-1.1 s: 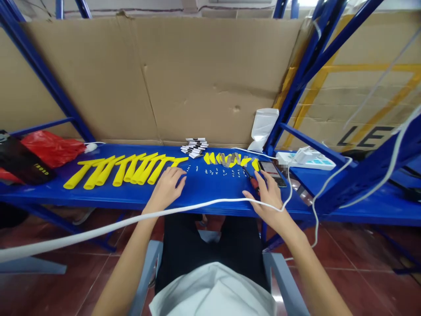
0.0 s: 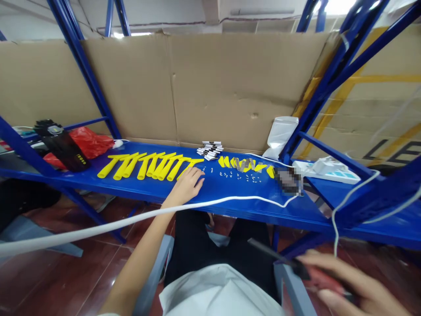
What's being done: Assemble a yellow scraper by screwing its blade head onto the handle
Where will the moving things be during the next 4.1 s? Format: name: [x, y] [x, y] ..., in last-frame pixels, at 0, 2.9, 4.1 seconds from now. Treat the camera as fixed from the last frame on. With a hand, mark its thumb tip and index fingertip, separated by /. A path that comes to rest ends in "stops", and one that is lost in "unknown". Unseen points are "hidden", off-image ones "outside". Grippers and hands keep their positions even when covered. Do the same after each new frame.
red and black screwdriver: [309, 273] [344, 254] [329, 173]
yellow scraper handle: [187, 169] [236, 154] [307, 162]
left hand: [203, 178]/[206, 176] [246, 148]/[245, 144] [279, 160]/[274, 159]
right hand: [314, 283]/[300, 258] [352, 255]/[335, 261] [302, 169]/[311, 180]

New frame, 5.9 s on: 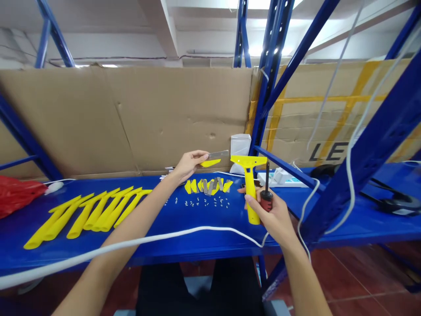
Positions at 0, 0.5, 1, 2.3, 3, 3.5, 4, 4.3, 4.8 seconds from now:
red and black screwdriver: [266, 197] [258, 200] [252, 204] [281, 206] [241, 154] [231, 144] [215, 164] [218, 163] [219, 163]
yellow scraper handle: [251, 186] [245, 196] [240, 205] [258, 225] [235, 176] [226, 160] [218, 183] stops
metal scraper blade: [218, 154] [233, 161] [231, 172] [254, 188] [220, 152] [217, 140] [201, 166] [203, 161] [205, 160]
yellow blade clamp plate: [210, 162] [209, 175] [207, 191] [169, 221] [174, 192] [186, 187] [178, 185] [175, 183] hidden
left hand: [211, 155]/[209, 155] [223, 162]/[221, 160] [223, 174]/[220, 171] [191, 194]/[192, 200] [188, 183]/[187, 184] [190, 177]/[195, 177] [177, 165]/[187, 168] [186, 170]/[181, 169] unknown
right hand: [242, 197]/[257, 203] [235, 202]/[253, 200] [229, 208]/[237, 192] [253, 190]/[251, 211] [221, 151]/[225, 163] [217, 139]/[216, 150] [201, 165]/[206, 175] [203, 161]/[206, 171] [204, 160]/[207, 169]

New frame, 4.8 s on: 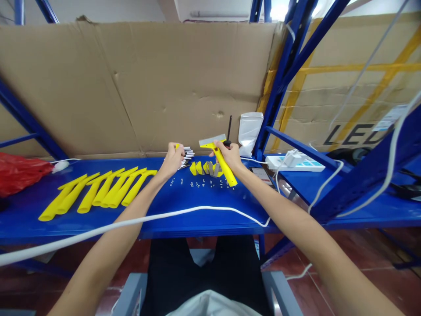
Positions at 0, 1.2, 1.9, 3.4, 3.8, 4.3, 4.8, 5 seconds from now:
red and black screwdriver: [228, 142] [210, 154] [206, 154] [218, 150] [216, 151] [213, 151] stops
yellow scraper handle: [222, 162] [214, 176] [214, 174] [213, 168] [212, 170] stops
yellow blade clamp plate: hidden [197, 149] [197, 159] [204, 146] stops
right hand: [211, 139]/[214, 149] [192, 157]/[198, 165] [190, 162]/[199, 166] [200, 148]/[205, 157] [198, 149]/[205, 157] [198, 149]/[199, 160] [197, 151]/[199, 161] [197, 152]/[203, 166]

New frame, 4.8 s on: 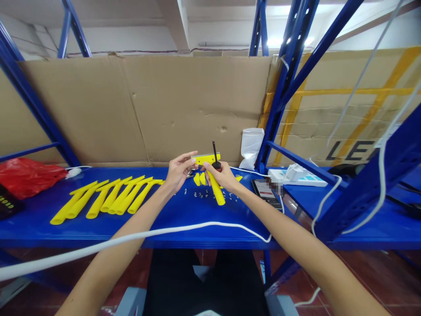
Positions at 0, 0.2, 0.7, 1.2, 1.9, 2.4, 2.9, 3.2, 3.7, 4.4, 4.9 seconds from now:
red and black screwdriver: [216, 165] [217, 166] [218, 165] [266, 175] [288, 184] [281, 184] [275, 185] [274, 186] [290, 186] [288, 186] [274, 184]
yellow scraper handle: [214, 181] [214, 181] [215, 182] [255, 191] [280, 206] [276, 206] [274, 209] [273, 210] [276, 203] [274, 204] [268, 207]
metal scraper blade: hidden hidden [208, 155] [249, 159] hidden hidden hidden hidden hidden hidden hidden
yellow blade clamp plate: [207, 160] [208, 160] [208, 160] [249, 164] [269, 177] [264, 178] [263, 179] [262, 180] [273, 175] [271, 175] [256, 178]
left hand: [197, 160]/[196, 152] [197, 160]/[196, 154] [198, 159]/[197, 157] [216, 170]/[218, 171] [240, 200]/[239, 197] [253, 173]/[248, 173] [257, 187]/[252, 182] [253, 188]/[250, 180] [242, 186]/[239, 181] [235, 193]/[235, 194] [249, 167]/[247, 166]
right hand: [202, 162]/[204, 172] [202, 163]/[207, 176] [203, 161]/[207, 175] [243, 167]/[244, 181] [266, 177]/[267, 190] [260, 179]/[264, 191] [256, 181]/[259, 193] [254, 182]/[258, 194] [269, 176]/[265, 190] [267, 177]/[262, 190] [253, 181]/[255, 192]

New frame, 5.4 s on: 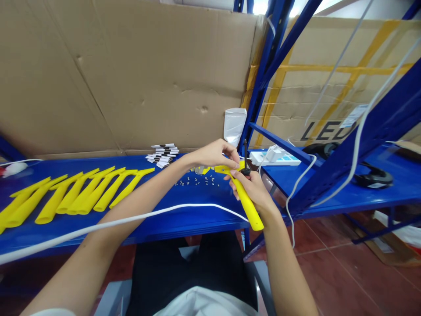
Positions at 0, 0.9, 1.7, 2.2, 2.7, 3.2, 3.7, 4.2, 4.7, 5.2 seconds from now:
red and black screwdriver: [246, 170] [248, 167] [248, 170] [254, 166] [254, 173] [251, 172] [261, 172] [250, 170] [244, 171] [241, 175]
yellow scraper handle: [244, 196] [238, 188] [237, 193] [240, 188] [239, 182] [230, 175] [206, 161] [186, 186] [181, 203] [180, 203]
metal scraper blade: hidden hidden hidden hidden hidden hidden [217, 128] [195, 147] [187, 168] [186, 171]
yellow blade clamp plate: [230, 167] [234, 160] [235, 159] [242, 157] [247, 155] [250, 158] hidden hidden hidden hidden
left hand: [239, 169]/[237, 167] [229, 152]/[232, 146] [246, 191]/[243, 164] [250, 175]/[247, 161] [258, 176]/[255, 155] [237, 180]/[255, 160] [220, 156]/[211, 133] [194, 178]/[183, 151] [188, 189]/[179, 177] [189, 190]/[179, 172]
right hand: [227, 171]/[230, 180] [231, 162]/[229, 172] [230, 163]/[231, 177] [237, 162]/[239, 172] [241, 161]/[238, 165] [237, 159]/[240, 166] [245, 161]/[238, 152] [233, 170]/[240, 170] [233, 172]/[238, 174] [234, 179]/[236, 169]

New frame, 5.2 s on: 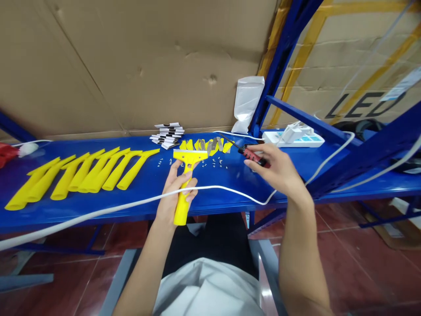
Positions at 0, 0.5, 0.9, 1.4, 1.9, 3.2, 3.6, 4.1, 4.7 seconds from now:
red and black screwdriver: [253, 156] [286, 147] [256, 149] [254, 149] [290, 141] [259, 148] [257, 150] stops
yellow scraper handle: [185, 185] [187, 185] [187, 185] [187, 185] [189, 186] [192, 190] stops
metal scraper blade: [191, 151] [194, 153] [195, 153] [194, 151] [199, 154] [209, 160] stops
left hand: [195, 172]/[183, 153] [198, 173]/[187, 155] [197, 173]/[188, 156] [198, 173]/[189, 158] [199, 173]/[192, 157] [206, 177]/[202, 160] [206, 177]/[204, 164] [208, 177]/[204, 165] [202, 176]/[201, 161]
right hand: [245, 160]/[247, 150] [276, 140]/[299, 134] [244, 148]/[257, 143] [243, 149]/[257, 143] [284, 135]/[303, 135] [251, 145]/[268, 140] [248, 148]/[266, 142] [246, 152]/[265, 143] [246, 145]/[263, 141]

